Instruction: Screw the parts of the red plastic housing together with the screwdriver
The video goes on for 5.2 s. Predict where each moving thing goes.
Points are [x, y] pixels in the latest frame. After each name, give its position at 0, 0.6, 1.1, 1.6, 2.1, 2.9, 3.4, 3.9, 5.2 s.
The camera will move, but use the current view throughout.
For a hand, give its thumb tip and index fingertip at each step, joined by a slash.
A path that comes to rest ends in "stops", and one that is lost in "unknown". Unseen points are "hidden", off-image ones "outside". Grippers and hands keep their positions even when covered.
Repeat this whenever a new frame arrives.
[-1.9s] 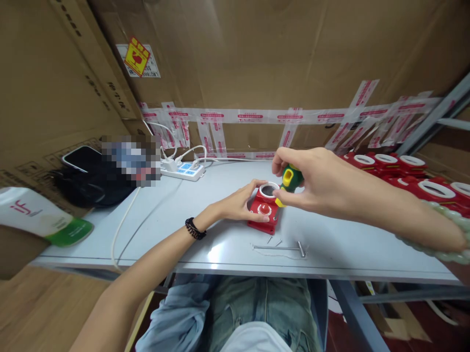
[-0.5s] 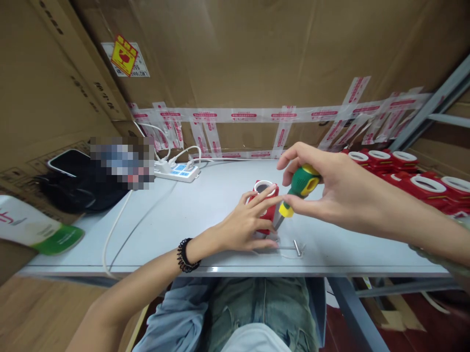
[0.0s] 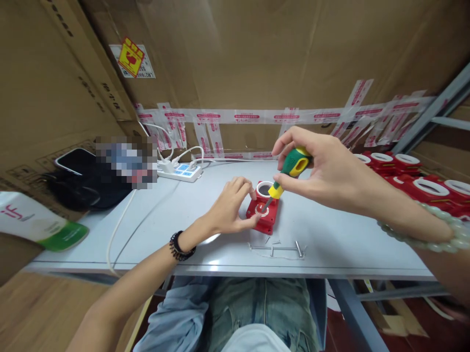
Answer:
green and yellow screwdriver: [284, 178] [306, 175] [300, 178] [297, 179] [300, 180] [263, 181] [258, 182] [251, 192] [250, 189]
metal T-shaped wrench: [285, 248] [285, 248] [285, 248] [287, 257] [282, 257] stops
left hand: [261, 216]/[257, 203] [272, 250]/[279, 250] [267, 251]/[268, 253] [267, 256]/[268, 252] [273, 252]/[281, 246] [249, 223]/[252, 193] [261, 229]/[270, 192] [264, 228]/[270, 196] [266, 225]/[272, 196]
right hand: [280, 176]/[277, 160] [299, 176]/[300, 156] [296, 176]/[295, 158] [293, 179]/[290, 160] [296, 179]/[293, 160] [259, 181]/[256, 168] [254, 178]/[249, 168] [233, 176]/[246, 178] [240, 181]/[247, 178]

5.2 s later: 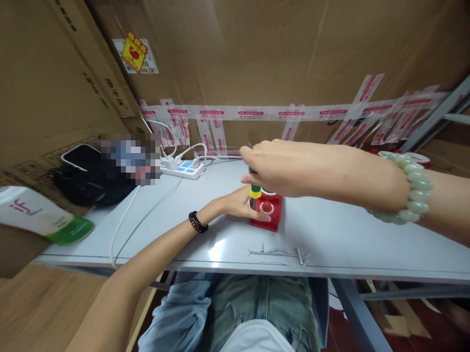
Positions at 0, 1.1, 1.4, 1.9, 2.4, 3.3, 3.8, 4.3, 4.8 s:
green and yellow screwdriver: [255, 186] [256, 182] [259, 187] [259, 183] [260, 182] [254, 180] [255, 179] [269, 163] [311, 154]
left hand: [270, 223]/[276, 194] [271, 222]/[276, 190] [271, 222]/[276, 190] [271, 222]/[275, 189] [271, 223]/[276, 192] [271, 222]/[275, 194] [270, 221]/[274, 193] [269, 221]/[271, 181] [275, 243]/[266, 241]
right hand: [244, 178]/[252, 174] [255, 174]/[241, 165] [251, 172]/[241, 157] [261, 184]/[236, 164] [257, 179]/[254, 172] [248, 173]/[246, 171] [254, 177]/[250, 171] [264, 159]/[261, 151] [299, 151]/[297, 144]

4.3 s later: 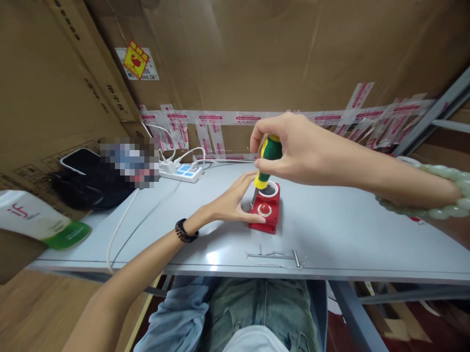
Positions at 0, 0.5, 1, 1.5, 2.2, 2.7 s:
green and yellow screwdriver: [265, 168] [304, 160] [327, 160] [296, 192] [285, 193] hidden
red housing cover with white ring: [266, 203] [267, 202] [270, 202] [256, 195] [237, 169] [231, 171]
red housing base: [264, 218] [268, 215] [268, 214] [259, 207] [251, 206] [251, 206]
left hand: [266, 223]/[268, 184] [273, 245]/[263, 243] [283, 226]/[265, 182] [252, 217]/[258, 184] [242, 185]/[237, 158] [237, 185]/[230, 160]
right hand: [260, 164]/[257, 156] [293, 156]/[291, 149] [323, 151]/[327, 149] [297, 196]/[292, 190] [271, 199]/[268, 179] [259, 195]/[262, 190]

